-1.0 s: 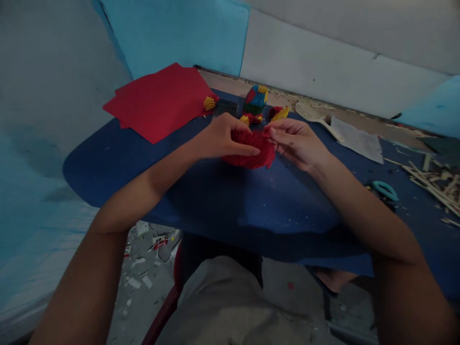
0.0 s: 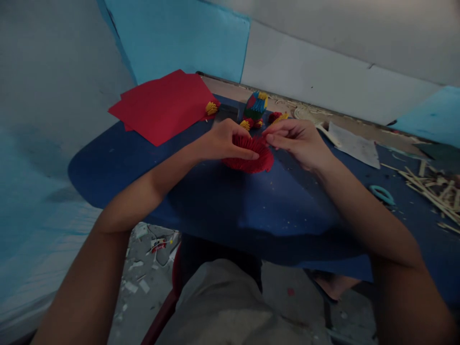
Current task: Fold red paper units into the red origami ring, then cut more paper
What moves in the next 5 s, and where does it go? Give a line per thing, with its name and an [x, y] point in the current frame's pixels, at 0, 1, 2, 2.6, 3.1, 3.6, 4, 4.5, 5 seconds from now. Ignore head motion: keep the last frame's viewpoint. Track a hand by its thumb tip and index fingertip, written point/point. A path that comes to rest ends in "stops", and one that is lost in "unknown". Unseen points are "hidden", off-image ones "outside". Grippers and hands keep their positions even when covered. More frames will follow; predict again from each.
small folded red paper unit: hidden hidden hidden [270, 170] [277, 154] [268, 140] [265, 138] [264, 138] [260, 139]
left hand: [260, 158]/[243, 155] [259, 157]/[240, 155] [259, 153]/[243, 152] [259, 158]/[247, 151] [257, 155]/[244, 150] [257, 154]/[249, 150] [258, 152]/[249, 150] [259, 153]/[248, 151] [258, 152]/[250, 147]
right hand: [261, 139]/[264, 135] [259, 140]/[263, 136] [270, 154]/[272, 148] [268, 173]/[266, 170] [277, 155]/[280, 152] [271, 140]/[270, 134] [267, 136]/[268, 132] [266, 138]/[267, 133] [258, 142]/[263, 134]

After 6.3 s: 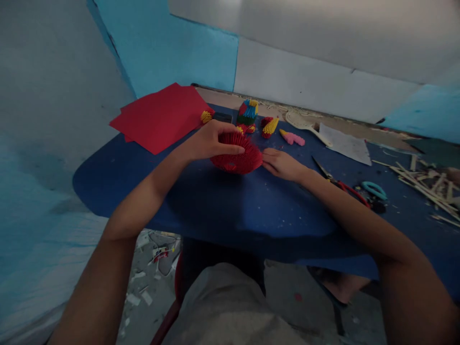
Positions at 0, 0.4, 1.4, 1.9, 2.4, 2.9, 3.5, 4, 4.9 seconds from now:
red origami ring: [236, 155] [237, 156] [236, 157] [236, 157] [236, 157] [236, 159] [236, 159] [239, 156] [273, 134]
small folded red paper unit: [262, 159] [267, 141] [256, 144] [255, 143] [254, 143] [254, 146] [250, 146] hidden hidden
left hand: [248, 151]/[243, 145] [249, 153]/[243, 147] [247, 155]/[245, 150] [248, 154]/[244, 151] [247, 155]/[244, 151] [248, 156]/[247, 151] [249, 155]/[245, 151] [248, 160]/[249, 147] [280, 111]/[271, 121]
right hand: [260, 164]/[258, 167] [267, 137]/[265, 139] [259, 144]/[257, 139] [257, 144]/[257, 139] [256, 144]/[255, 139] [255, 146]/[256, 140] [249, 150]/[251, 141] [249, 151]/[253, 139] [284, 141]/[280, 128]

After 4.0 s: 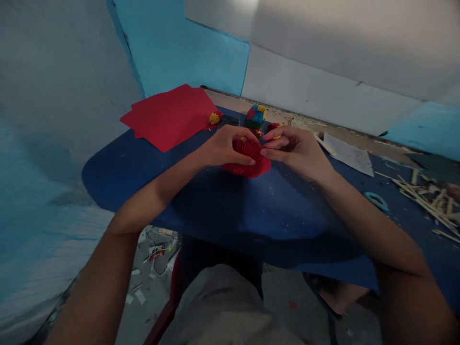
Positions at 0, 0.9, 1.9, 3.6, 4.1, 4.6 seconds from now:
red origami ring: [247, 159] [318, 148] [293, 157] [299, 159] stops
red paper sheet: [168, 118] [168, 118] [168, 118] [170, 115] [220, 130] [284, 149]
left hand: [256, 164]/[258, 150] [290, 117]/[280, 127] [265, 162]/[262, 166] [209, 113]/[191, 112] unknown
right hand: [258, 154]/[263, 143] [291, 147]/[288, 134] [268, 170]/[268, 163] [303, 146]/[299, 146] [305, 142]/[312, 121] [316, 137]/[315, 131]

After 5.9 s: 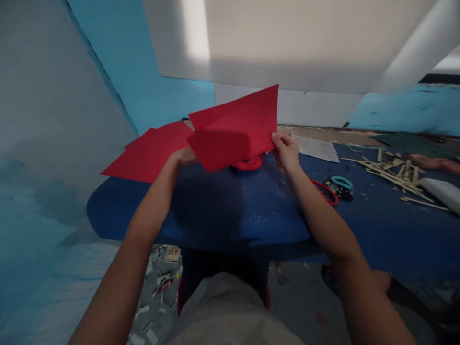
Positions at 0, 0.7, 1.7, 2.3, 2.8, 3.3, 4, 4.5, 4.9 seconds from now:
red paper sheet: [236, 127] [255, 127] [258, 137] [252, 142] [254, 145] [254, 152] [233, 132] [234, 117] [214, 110]
scissors with red and yellow handles: [321, 190] [321, 190] [321, 190] [321, 190] [321, 190] [321, 190] [321, 190] [321, 190] [306, 184]
right hand: [273, 131]/[272, 139] [282, 130]/[290, 109] [266, 141]/[267, 136] [270, 137]/[269, 139] [284, 124]/[274, 131] [301, 117]/[293, 118] [256, 138]/[257, 149] [264, 139]/[259, 151] [308, 193]/[318, 195]

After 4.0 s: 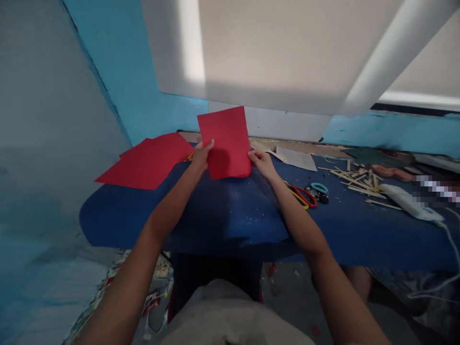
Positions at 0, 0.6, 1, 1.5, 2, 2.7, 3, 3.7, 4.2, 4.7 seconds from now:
red paper sheet: [226, 143] [227, 131] [209, 124] [204, 123] [208, 121] [201, 109] [204, 110] [221, 118] [228, 124] [231, 124]
scissors with red and yellow handles: [295, 192] [295, 192] [289, 188] [265, 160] [234, 171] [247, 162] [246, 164] [253, 167] [255, 165] [262, 164]
left hand: [217, 137]/[215, 138] [218, 138]/[217, 137] [206, 133]/[204, 132] [202, 132]/[206, 134] [202, 133]/[209, 132] [200, 126]/[201, 123] [202, 127]/[203, 127] [214, 135]/[215, 130] [221, 139]/[221, 139] [225, 142]/[224, 142]
right hand: [246, 149]/[247, 158] [253, 150]/[249, 160] [292, 197]/[300, 199] [285, 158]/[261, 172] [265, 168]/[234, 190] [277, 155]/[243, 176] [276, 164]/[247, 182] [280, 167]/[252, 179] [281, 166]/[243, 175] [283, 166]/[248, 175]

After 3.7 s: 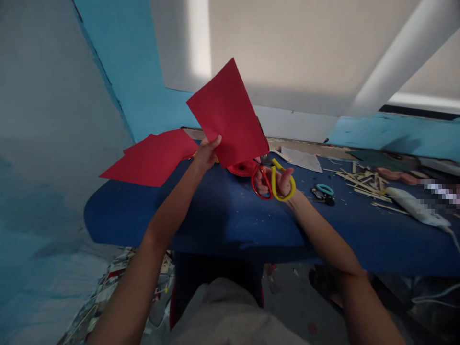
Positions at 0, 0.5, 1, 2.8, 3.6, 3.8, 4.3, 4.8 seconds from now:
red paper sheet: [229, 116] [236, 122] [240, 123] [235, 125] [250, 126] [256, 150] [255, 166] [254, 160]
scissors with red and yellow handles: [269, 168] [271, 166] [275, 166] [298, 153] [295, 189] stops
left hand: [222, 133]/[223, 128] [229, 138]/[229, 138] [234, 141]/[232, 140] [227, 141]/[226, 140] [221, 142]/[223, 136] [221, 146]/[221, 138] [233, 159]/[234, 154] [245, 160]/[244, 159]
right hand: [292, 168]/[260, 180] [292, 167]/[251, 175] [294, 167]/[256, 176] [287, 152]/[285, 166] [271, 148]/[272, 142] [278, 161]/[280, 155] [277, 171]/[277, 168] [240, 174]/[243, 167]

